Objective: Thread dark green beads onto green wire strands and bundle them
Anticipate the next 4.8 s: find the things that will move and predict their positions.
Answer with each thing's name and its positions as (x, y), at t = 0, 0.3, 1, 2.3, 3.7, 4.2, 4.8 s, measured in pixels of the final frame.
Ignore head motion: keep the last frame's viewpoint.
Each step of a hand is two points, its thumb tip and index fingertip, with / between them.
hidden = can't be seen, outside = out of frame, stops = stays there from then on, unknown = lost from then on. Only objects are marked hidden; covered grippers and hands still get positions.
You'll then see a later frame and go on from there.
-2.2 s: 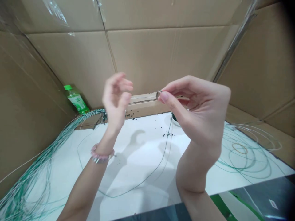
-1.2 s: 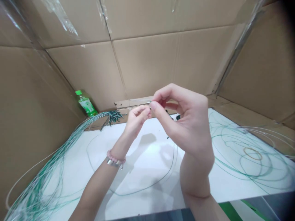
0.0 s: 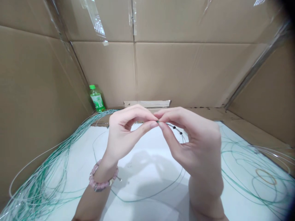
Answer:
green and white wire strand pair: (155, 195) (154, 193) (153, 194) (153, 197) (165, 194) (177, 195) (168, 195)
left hand: (159, 125)/(160, 122) (157, 120)/(161, 118) (154, 120)/(159, 119) (152, 118)/(153, 120) (171, 121)/(168, 125) unknown
right hand: (163, 125)/(158, 128) (162, 124)/(162, 129) (163, 121)/(160, 126) (161, 121)/(158, 108) (173, 120)/(173, 126) (179, 122)/(178, 131) (175, 120)/(174, 124)

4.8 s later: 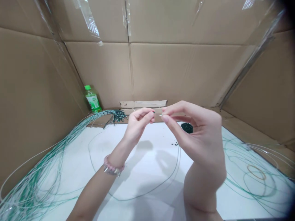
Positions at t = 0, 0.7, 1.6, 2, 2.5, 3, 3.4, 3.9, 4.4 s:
green and white wire strand pair: (154, 190) (140, 191) (140, 189) (139, 191) (137, 195) (137, 194) (138, 190) (139, 189) (139, 205)
dark green bead: (154, 113) (147, 119) (147, 119) (145, 117) (143, 118) (142, 115) (143, 117) stops
left hand: (157, 112)/(159, 122) (147, 120)/(148, 119) (148, 121)/(148, 119) (144, 119)/(148, 119) (142, 118)/(146, 118) (141, 116)/(145, 114) (143, 117)/(147, 115) (145, 119)/(148, 116) (143, 118)/(146, 119)
right hand: (164, 118)/(163, 122) (152, 126)/(150, 128) (151, 123)/(149, 127) (149, 122)/(146, 125) (145, 121)/(143, 125) (149, 119)/(143, 121) (151, 119)/(146, 126) (152, 119)/(147, 127) (148, 121)/(143, 109)

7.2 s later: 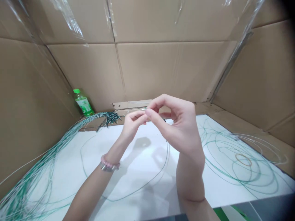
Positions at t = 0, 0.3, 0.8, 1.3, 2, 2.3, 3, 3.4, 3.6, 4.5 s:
green and white wire strand pair: (145, 185) (124, 198) (118, 195) (119, 192) (116, 190) (114, 189) (111, 192) (116, 187) stops
dark green bead: hidden (128, 117) (129, 119) (128, 121) (124, 118) (122, 117) (123, 115) (124, 117) (124, 117) (128, 121)
right hand: (149, 111)/(148, 116) (135, 121)/(134, 123) (135, 124)/(130, 126) (135, 126)/(130, 128) (128, 122)/(122, 122) (125, 121)/(120, 122) (129, 118)/(123, 121) (132, 119)/(126, 126) (132, 118)/(126, 127) (136, 121)/(130, 129)

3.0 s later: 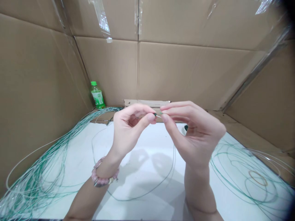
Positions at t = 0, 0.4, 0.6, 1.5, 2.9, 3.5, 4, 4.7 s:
green and white wire strand pair: (153, 189) (155, 185) (155, 185) (155, 184) (155, 191) (156, 190) (160, 191) (157, 185)
dark green bead: (155, 114) (157, 116) (157, 116) (159, 120) (161, 121) stops
left hand: (154, 114)/(155, 114) (158, 117)/(158, 115) (158, 117)/(159, 115) (159, 121)/(161, 120) (159, 122)/(163, 120) (160, 123)/(164, 122) (161, 125)/(165, 123) (161, 121)/(164, 120)
right hand: (164, 117)/(162, 120) (165, 119)/(162, 126) (165, 119)/(162, 127) (168, 122)/(166, 129) (168, 123)/(166, 129) (170, 123)/(166, 130) (168, 124)/(166, 130) (172, 125)/(168, 132)

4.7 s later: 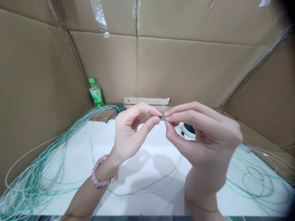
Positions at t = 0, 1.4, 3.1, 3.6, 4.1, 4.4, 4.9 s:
green and white wire strand pair: (156, 182) (150, 187) (185, 184) (190, 181) (187, 178) (164, 181) (151, 178)
dark green bead: (161, 117) (160, 115) (199, 140) (202, 146) hidden hidden hidden
dark green bead: hidden hidden hidden hidden hidden (157, 112) (151, 112)
right hand: (171, 122)/(167, 129) (164, 118)/(163, 124) (191, 105)/(194, 111) (196, 105)/(197, 111) (192, 108)/(196, 112) (171, 117)/(173, 120) (159, 122)/(158, 122)

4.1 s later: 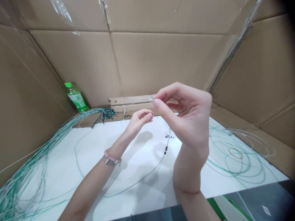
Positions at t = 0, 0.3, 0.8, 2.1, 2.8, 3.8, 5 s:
green and white wire strand pair: (147, 176) (122, 184) (105, 184) (108, 184) (110, 189) (113, 191) (143, 184)
dark green bead: hidden (125, 110) (112, 112) (116, 114) (115, 115) (120, 113) (163, 143)
right hand: (155, 101)/(156, 106) (135, 114)/(133, 117) (122, 121)/(114, 122) (121, 118)/(117, 121) (127, 120)/(119, 124) (131, 117)/(128, 120) (150, 107)/(151, 113)

